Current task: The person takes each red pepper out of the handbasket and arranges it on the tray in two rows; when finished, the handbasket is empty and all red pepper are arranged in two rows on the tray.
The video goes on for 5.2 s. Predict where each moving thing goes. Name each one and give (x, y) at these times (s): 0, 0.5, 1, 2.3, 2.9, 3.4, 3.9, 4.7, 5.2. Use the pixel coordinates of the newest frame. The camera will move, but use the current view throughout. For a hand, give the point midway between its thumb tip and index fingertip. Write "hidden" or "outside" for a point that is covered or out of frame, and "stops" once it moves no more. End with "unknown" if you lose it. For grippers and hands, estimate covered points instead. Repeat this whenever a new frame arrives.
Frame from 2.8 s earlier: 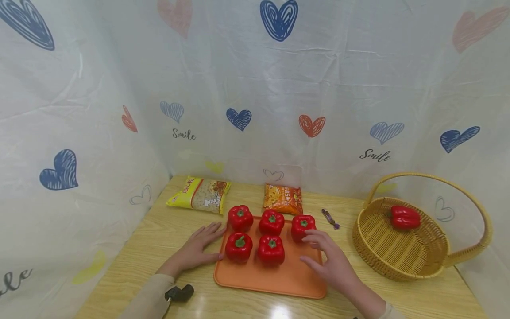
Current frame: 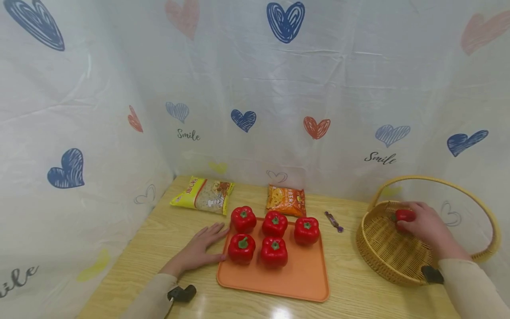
red bell pepper: (407, 216) (405, 218) (401, 221) (403, 224) (403, 222) (401, 222) (397, 223) (389, 228) (384, 231)
right hand: (402, 215) (400, 219) (398, 223) (404, 224) (404, 221) (401, 222) (397, 224) (389, 230) (384, 235)

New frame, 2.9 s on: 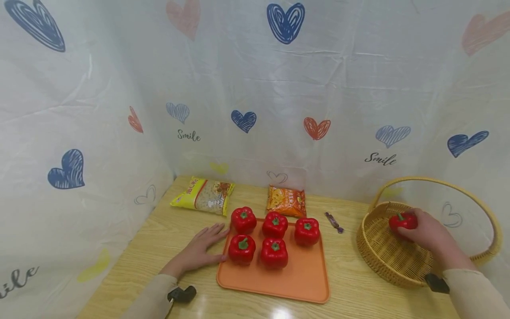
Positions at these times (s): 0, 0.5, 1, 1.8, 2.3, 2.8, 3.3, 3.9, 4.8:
red bell pepper: (403, 223) (401, 223) (397, 224) (389, 229) (384, 232) (375, 235) (362, 240) (347, 249) (324, 256)
right hand: (404, 222) (401, 222) (397, 225) (389, 231) (385, 236) (376, 240) (365, 244) (349, 253) (326, 260)

